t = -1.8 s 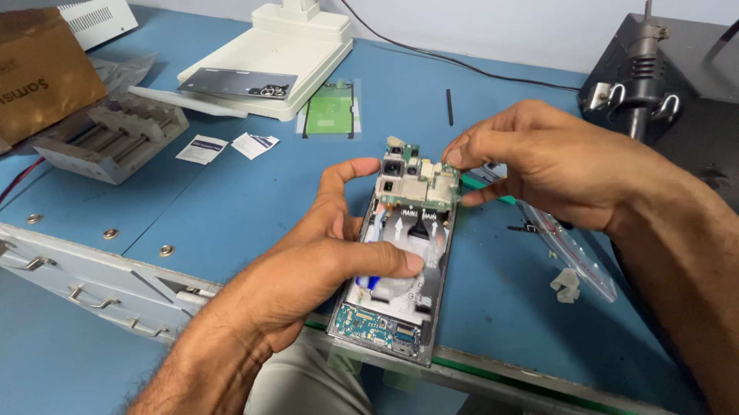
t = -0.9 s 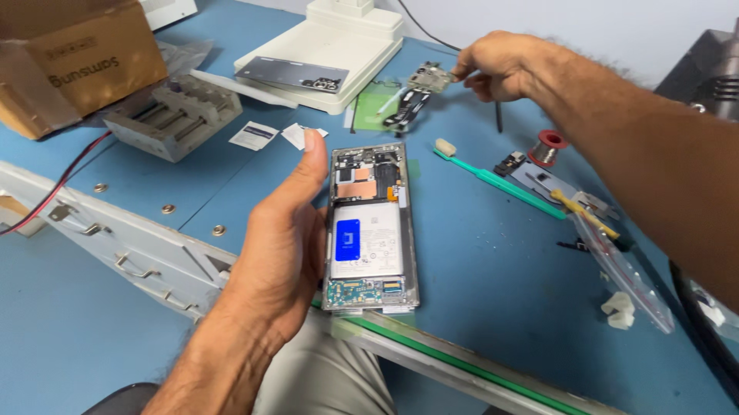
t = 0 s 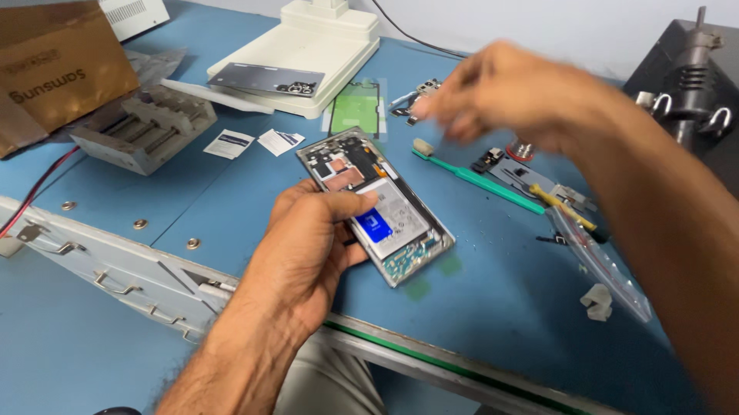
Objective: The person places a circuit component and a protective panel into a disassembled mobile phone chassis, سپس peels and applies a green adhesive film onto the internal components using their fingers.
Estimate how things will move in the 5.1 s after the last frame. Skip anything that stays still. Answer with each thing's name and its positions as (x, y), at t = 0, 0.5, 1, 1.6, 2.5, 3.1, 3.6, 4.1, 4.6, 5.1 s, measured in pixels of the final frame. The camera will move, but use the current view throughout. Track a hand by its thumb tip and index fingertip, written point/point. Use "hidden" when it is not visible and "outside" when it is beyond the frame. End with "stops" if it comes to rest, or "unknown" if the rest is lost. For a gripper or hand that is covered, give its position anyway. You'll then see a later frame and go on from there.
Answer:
phone chassis: (376, 207) (378, 192) (388, 142) (563, 83) (443, 217) (413, 278) (406, 284) (425, 281) (423, 289) (423, 289)
copper-backed display panel: hidden hidden (367, 207) (265, 195) (246, 166) (233, 185) stops
dark green adhesive sheet with black border: (354, 110) (354, 110) (354, 110) (354, 110) (354, 110) (354, 110) (354, 110) (354, 110) (345, 145) (337, 153)
left hand: (368, 196)/(363, 177) (391, 187)/(370, 176) (341, 154)/(374, 144) (262, 190)/(266, 172) (231, 157)/(203, 137) (365, 322)/(368, 172) (363, 321)/(351, 166) (382, 300)/(374, 169) (354, 158)/(318, 147) (347, 193)/(307, 160)
right hand: (425, 115)/(443, 114) (386, 243)/(430, 155) (410, 183)/(460, 122) (623, 60)/(542, 72) (518, 191)/(452, 200) (462, 225)/(426, 267) (464, 350)/(483, 276) (490, 352)/(516, 269) (540, 308)/(561, 264) (508, 248)/(530, 216)

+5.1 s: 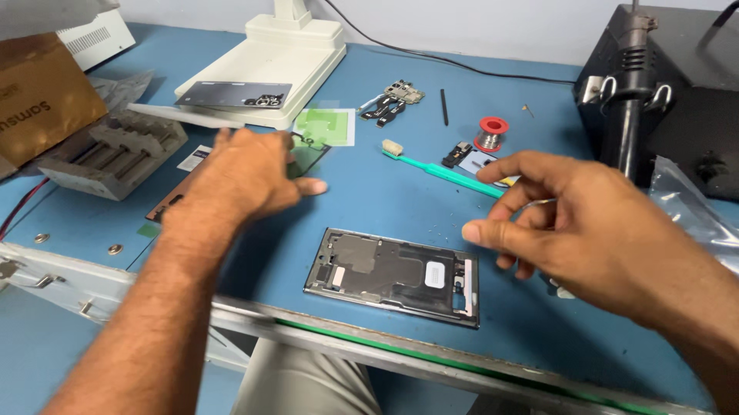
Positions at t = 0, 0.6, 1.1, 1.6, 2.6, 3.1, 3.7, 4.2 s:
dark green adhesive sheet with black border: (303, 156) hidden hidden (257, 185) stops
light green sheet on white backing: (324, 127) (334, 133) (348, 155) (329, 154) stops
small translucent green adhesive film: hidden hidden hidden (336, 102) (444, 260) (438, 258) (421, 255) (477, 255)
left hand: (320, 194)/(280, 165) (357, 152)/(313, 101) (348, 160)/(325, 102) (330, 117)/(301, 56) (416, 248)/(404, 191) (389, 253)/(396, 196) (405, 278)/(427, 270) (362, 304)/(351, 225)
right hand: (469, 231)/(490, 199) (473, 225)/(489, 190) (470, 222)/(480, 185) (469, 217)/(475, 182) (479, 247)/(481, 228) (477, 252)/(473, 234) (467, 245)/(455, 254) (513, 246)/(506, 259)

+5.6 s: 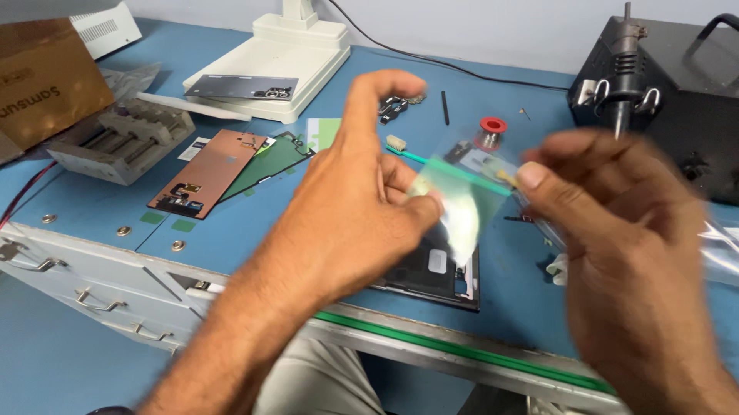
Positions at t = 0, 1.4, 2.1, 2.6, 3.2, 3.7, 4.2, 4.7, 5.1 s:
phone chassis: (421, 271) (421, 271) (421, 271) (396, 259) (394, 251) stops
small translucent green adhesive film: (458, 207) (453, 209) (438, 254) (439, 255) (439, 248) (436, 248) stops
left hand: (427, 208)/(409, 96) (407, 205)/(381, 166) (319, 208)/(293, 133) (345, 290)/(354, 192) (354, 292)/(368, 201) (359, 287)/(369, 193) (357, 288)/(365, 188) stops
right hand: (537, 182)/(539, 160) (490, 206)/(487, 226) (474, 264)/(478, 278) (476, 261)/(478, 271) (474, 256)/(474, 260) (469, 258)/(469, 260) stops

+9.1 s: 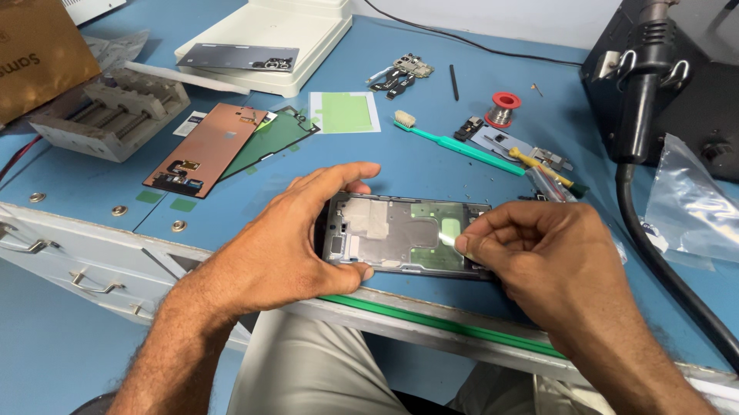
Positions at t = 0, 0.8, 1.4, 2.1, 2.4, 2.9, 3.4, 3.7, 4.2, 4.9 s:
left hand: (359, 279)/(373, 173) (364, 278)/(375, 170) (365, 279)/(374, 168) (363, 282)/(372, 163) (358, 281)/(366, 165) (363, 280)/(365, 168) (365, 281)/(363, 170) (358, 284)/(360, 179) (359, 283)/(371, 191) (362, 284)/(376, 195)
right hand: (467, 244)/(470, 249) (467, 243)/(474, 246) (464, 245)/(486, 240) (440, 256)/(423, 221) (451, 244)/(432, 214) (464, 239)/(450, 211) (462, 293)/(437, 254) (439, 309)/(408, 263) (463, 293)/(441, 262) (451, 312)/(421, 274)

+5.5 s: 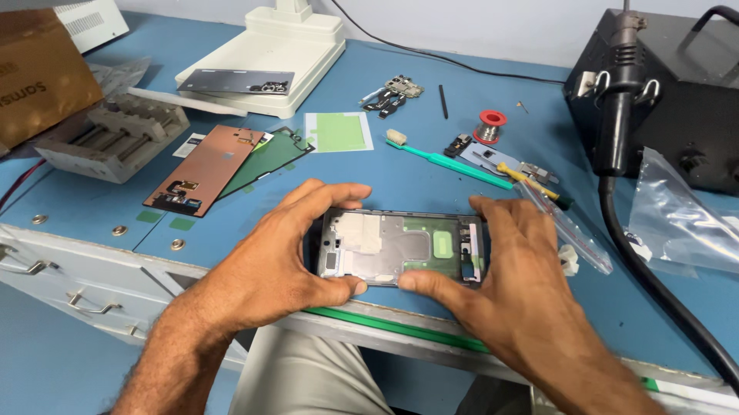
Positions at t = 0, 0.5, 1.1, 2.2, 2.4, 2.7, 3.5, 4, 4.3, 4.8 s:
dark green adhesive sheet with black border: (268, 158) (268, 158) (268, 158) (268, 158) (268, 158) (268, 158) (268, 158) (268, 158) (268, 158) (288, 155)
left hand: (357, 291)/(367, 197) (357, 294)/(369, 197) (354, 293)/(366, 203) (356, 293)/(364, 197) (355, 293)/(361, 193) (355, 292)/(363, 193) (353, 293)/(359, 186) (352, 287)/(355, 175) (338, 235)/(330, 162) (301, 191)/(279, 135)
right hand: (411, 282)/(479, 205) (428, 262)/(468, 214) (420, 225)/(436, 216) (413, 214)/(440, 220) (430, 221)/(433, 211) (408, 263)/(428, 206) (441, 267)/(431, 212) (441, 304)/(438, 211) (433, 305)/(431, 208) (435, 306)/(436, 203)

